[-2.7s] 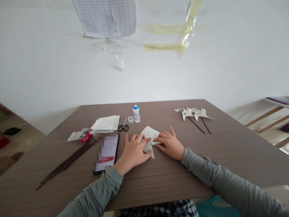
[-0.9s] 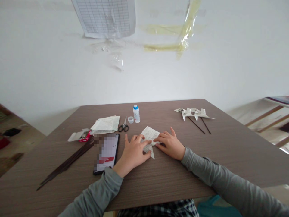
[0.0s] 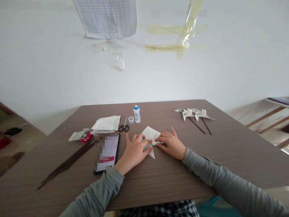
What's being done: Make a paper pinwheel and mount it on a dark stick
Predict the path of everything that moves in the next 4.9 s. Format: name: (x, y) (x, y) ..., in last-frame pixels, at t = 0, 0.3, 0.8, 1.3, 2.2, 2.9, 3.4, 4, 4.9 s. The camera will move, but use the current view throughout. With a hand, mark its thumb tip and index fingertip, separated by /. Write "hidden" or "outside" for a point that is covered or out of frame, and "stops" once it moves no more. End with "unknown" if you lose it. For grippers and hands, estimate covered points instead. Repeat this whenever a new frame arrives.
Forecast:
left hand: (148, 148)/(152, 142) (148, 148)/(153, 141) (148, 148)/(153, 143) (149, 148)/(152, 144) (149, 148)/(152, 142) (148, 148)/(152, 142) (149, 148)/(152, 142) (148, 148)/(150, 139) (141, 144)/(144, 138)

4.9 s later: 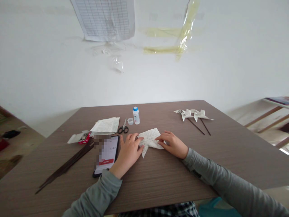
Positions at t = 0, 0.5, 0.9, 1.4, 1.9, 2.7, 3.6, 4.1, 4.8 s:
folded printed paper square: (150, 140) (150, 140) (150, 142) (150, 143) (150, 143) (150, 143) (149, 143) (149, 143) (145, 144)
left hand: (141, 145)/(144, 140) (146, 145)/(146, 138) (146, 149)/(149, 141) (145, 147)/(148, 143) (144, 147)/(149, 142) (144, 147)/(149, 141) (145, 147)/(148, 144) (144, 148)/(148, 140) (138, 149)/(142, 143)
right hand: (157, 141)/(153, 143) (159, 144)/(154, 145) (159, 144)/(153, 143) (158, 145)/(153, 146) (158, 145)/(152, 144) (158, 146)/(152, 144) (158, 146)/(152, 144) (157, 146)/(151, 144) (144, 121)/(141, 115)

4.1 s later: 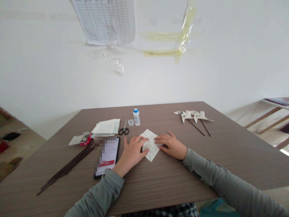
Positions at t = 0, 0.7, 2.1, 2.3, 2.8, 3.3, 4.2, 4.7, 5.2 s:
glue bottle with blue top: (136, 117) (136, 117) (160, 126) (164, 127) (163, 127) (163, 127) (165, 130) (159, 132) (156, 135)
left hand: (145, 149)/(149, 141) (140, 150)/(143, 144) (144, 151)/(147, 143) (146, 151)/(148, 143) (146, 151)/(149, 143) (146, 151)/(148, 142) (149, 154)/(151, 143) stops
right hand: (158, 147)/(152, 146) (145, 122)/(142, 117) (157, 130)/(158, 125) (161, 132)/(162, 127) (161, 131)/(164, 123) (166, 132)/(159, 129) (163, 132)/(159, 122) (153, 135)/(157, 137) (150, 139)/(157, 141)

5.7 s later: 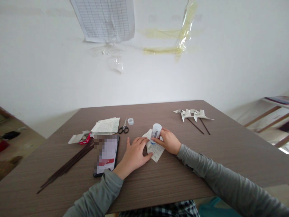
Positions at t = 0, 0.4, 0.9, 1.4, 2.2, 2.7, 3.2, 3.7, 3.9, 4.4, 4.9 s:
folded printed paper square: (154, 146) (154, 146) (154, 145) (153, 145) (154, 144) (153, 144) (151, 144) (146, 144) stops
glue bottle with blue top: (155, 134) (155, 134) (155, 134) (158, 133) (163, 123) (163, 123) (159, 121) (145, 118) (140, 117) (134, 116) (134, 117)
left hand: (149, 153)/(150, 142) (150, 153)/(151, 142) (149, 153)/(151, 142) (149, 153)/(150, 142) (148, 153)/(150, 142) (148, 153)/(149, 143) (146, 153)/(147, 142) (139, 152)/(141, 142) (138, 152)/(140, 142) stops
right hand: (150, 139)/(157, 141) (149, 139)/(156, 141) (151, 140)/(155, 141) (151, 138)/(154, 138) (164, 128)/(158, 120) (164, 127)/(157, 123) (161, 124)/(153, 122) (147, 121)/(140, 119) (142, 119)/(134, 119) (137, 119)/(128, 118) (142, 119)/(131, 118)

